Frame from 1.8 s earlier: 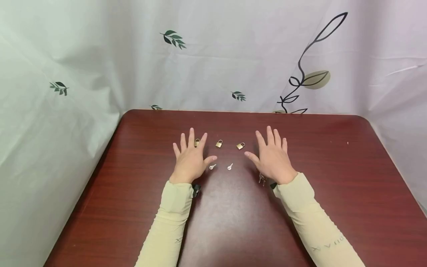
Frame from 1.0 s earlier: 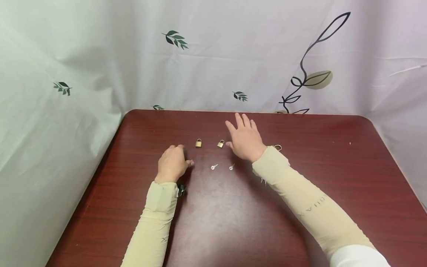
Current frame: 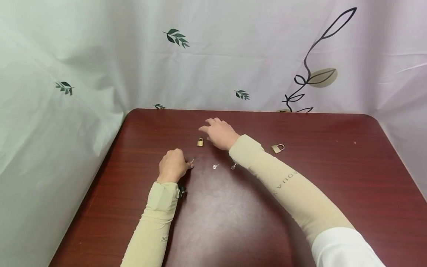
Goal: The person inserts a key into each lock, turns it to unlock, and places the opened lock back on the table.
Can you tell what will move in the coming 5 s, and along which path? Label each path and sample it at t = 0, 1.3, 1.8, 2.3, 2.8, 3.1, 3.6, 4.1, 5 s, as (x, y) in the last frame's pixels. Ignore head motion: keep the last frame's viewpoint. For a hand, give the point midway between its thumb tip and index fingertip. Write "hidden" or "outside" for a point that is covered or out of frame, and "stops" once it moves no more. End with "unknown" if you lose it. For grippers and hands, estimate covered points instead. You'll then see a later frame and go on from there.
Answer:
small silver key: (191, 162) (191, 161) (192, 158) (193, 153) (194, 150) stops
left hand: (185, 165) (186, 168) (184, 164) (189, 154) stops
right hand: (200, 134) (195, 142) (196, 144) stops

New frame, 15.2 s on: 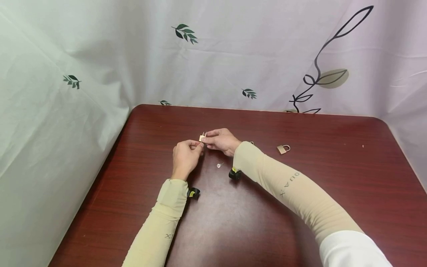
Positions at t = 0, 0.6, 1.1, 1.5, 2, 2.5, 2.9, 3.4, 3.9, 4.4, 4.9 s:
left hand: (198, 145) (197, 144) (196, 146) (197, 147) (196, 150) (192, 149) (191, 149) (196, 149) (208, 153) (216, 164) (218, 167)
right hand: (199, 137) (197, 136) (195, 136) (196, 137) (196, 137) (196, 136) (197, 136) (207, 130) (217, 128) (226, 134) (227, 136)

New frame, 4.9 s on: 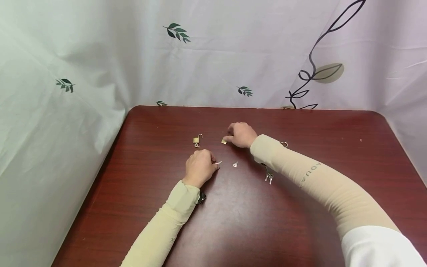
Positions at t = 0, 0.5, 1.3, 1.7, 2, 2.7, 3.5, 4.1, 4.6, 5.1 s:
small silver key: (218, 163) (218, 163) (217, 163) (216, 160) (215, 158) (213, 153) (217, 147) stops
left hand: (215, 166) (213, 165) (212, 168) (211, 167) (209, 164) (209, 155) (213, 149) stops
right hand: (223, 135) (221, 137) (221, 140) (221, 140) (220, 140) (219, 142) (218, 140) (218, 141) stops

